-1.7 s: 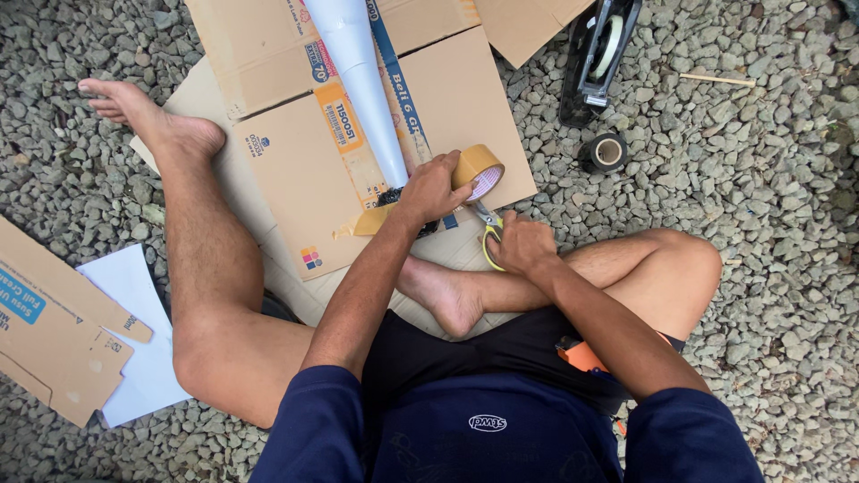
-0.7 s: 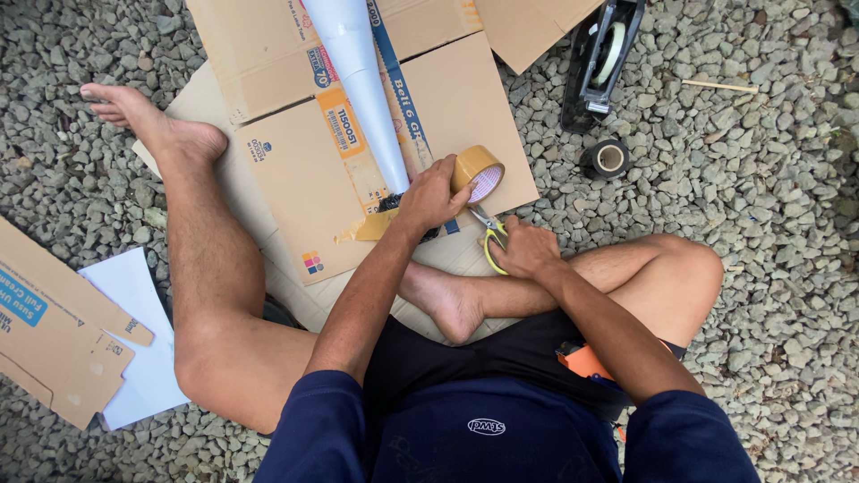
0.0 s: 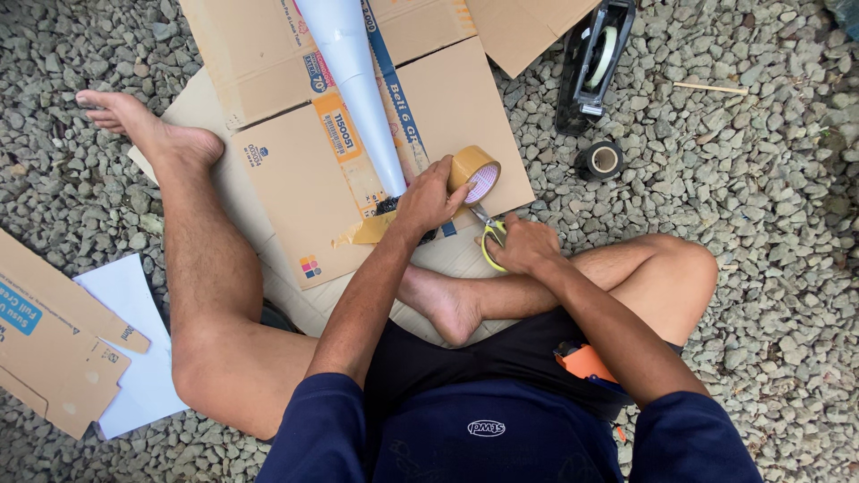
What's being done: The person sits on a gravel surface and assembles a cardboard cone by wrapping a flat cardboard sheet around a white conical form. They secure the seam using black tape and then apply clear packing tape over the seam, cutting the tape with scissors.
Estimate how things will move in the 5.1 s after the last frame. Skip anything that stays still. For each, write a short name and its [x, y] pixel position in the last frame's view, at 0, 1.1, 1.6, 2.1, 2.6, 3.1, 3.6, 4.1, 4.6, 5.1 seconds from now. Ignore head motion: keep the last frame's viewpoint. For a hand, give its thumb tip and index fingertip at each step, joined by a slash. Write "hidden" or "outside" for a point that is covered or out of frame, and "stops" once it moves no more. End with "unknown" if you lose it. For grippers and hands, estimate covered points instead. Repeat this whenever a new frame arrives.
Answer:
brown packing tape roll: [474, 174] [470, 156] [465, 152] [469, 151] [453, 149] [451, 155] [452, 154] [448, 154] [476, 165] [477, 201]
yellow-handled scissors: [490, 233] [493, 222] [497, 217] [554, 199] [576, 204] stops
left hand: [468, 188]/[447, 156] [463, 168]/[442, 146] [460, 166]/[442, 147] [462, 164]/[440, 141] [444, 171]/[416, 142] [443, 184]/[418, 151] [443, 184]/[417, 151] [440, 183]/[414, 152] [465, 196]/[446, 174] [345, 264]/[329, 231]
right hand: [481, 241]/[513, 231] [488, 235]/[511, 222] [496, 230]/[518, 218] [554, 214]/[582, 198] [456, 245]/[439, 205] [450, 253]/[439, 211] [446, 254]/[442, 214] [453, 253]/[453, 209] [478, 215]/[479, 190] [475, 238]/[483, 228]

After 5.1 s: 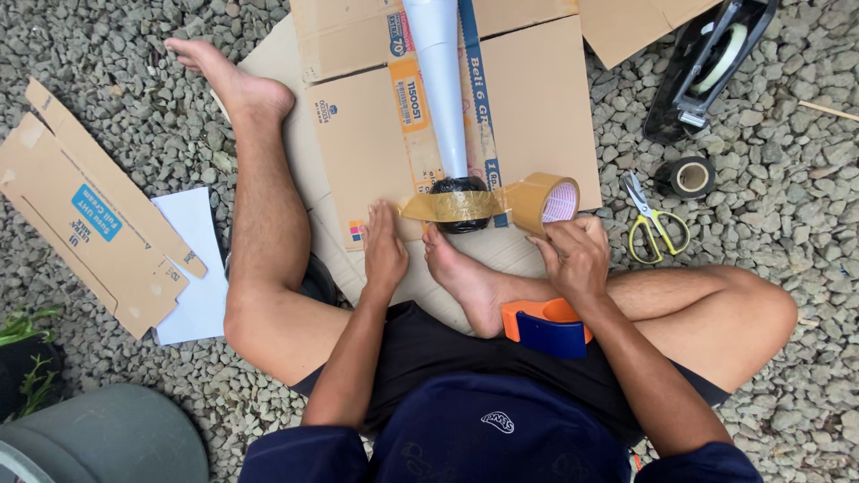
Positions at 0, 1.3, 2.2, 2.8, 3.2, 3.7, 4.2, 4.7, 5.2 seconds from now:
brown packing tape roll: [545, 204] [565, 161] [561, 168] stops
left hand: [393, 237]/[384, 201] [426, 238]/[415, 204] [428, 244]/[422, 208] [421, 242]/[417, 205] [425, 244]/[419, 210] [423, 242]/[413, 209] [420, 245]/[414, 213] [414, 250]/[416, 217] [419, 245]/[426, 211]
right hand: [533, 241]/[544, 231] [549, 192]/[557, 185] [510, 236]/[508, 198] [503, 239]/[504, 198] [504, 244]/[506, 206] [503, 239]/[505, 197] [505, 242]/[506, 199] [509, 246]/[512, 207] [507, 241]/[502, 203]

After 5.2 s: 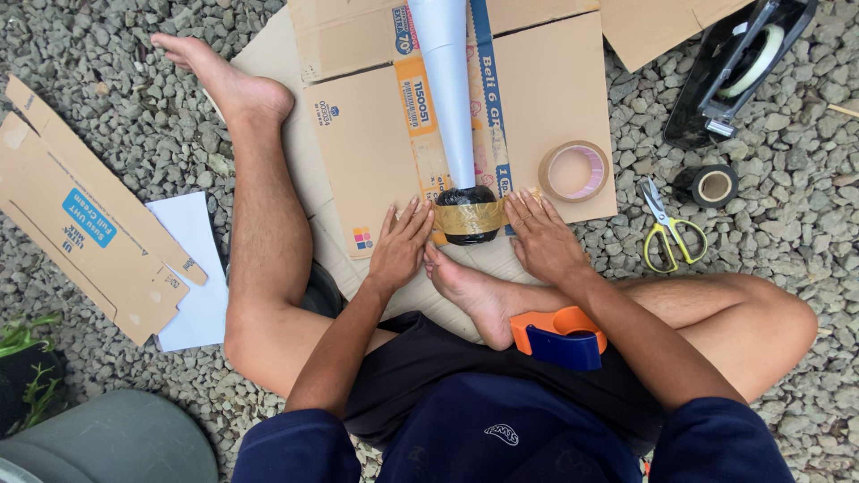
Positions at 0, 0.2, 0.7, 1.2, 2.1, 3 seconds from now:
brown packing tape roll: [574, 172] [574, 172] [574, 172] [574, 172] [574, 172] [553, 255]
left hand: [424, 245]/[431, 209] [430, 251]/[431, 213] [422, 252]/[427, 218] [422, 253]/[425, 219] [407, 235]/[416, 213] [502, 243]/[511, 208]
right hand: [514, 241]/[509, 202] [513, 242]/[510, 203] [514, 245]/[517, 200] [516, 245]/[516, 207] [618, 240]/[622, 230] [607, 243]/[589, 249]

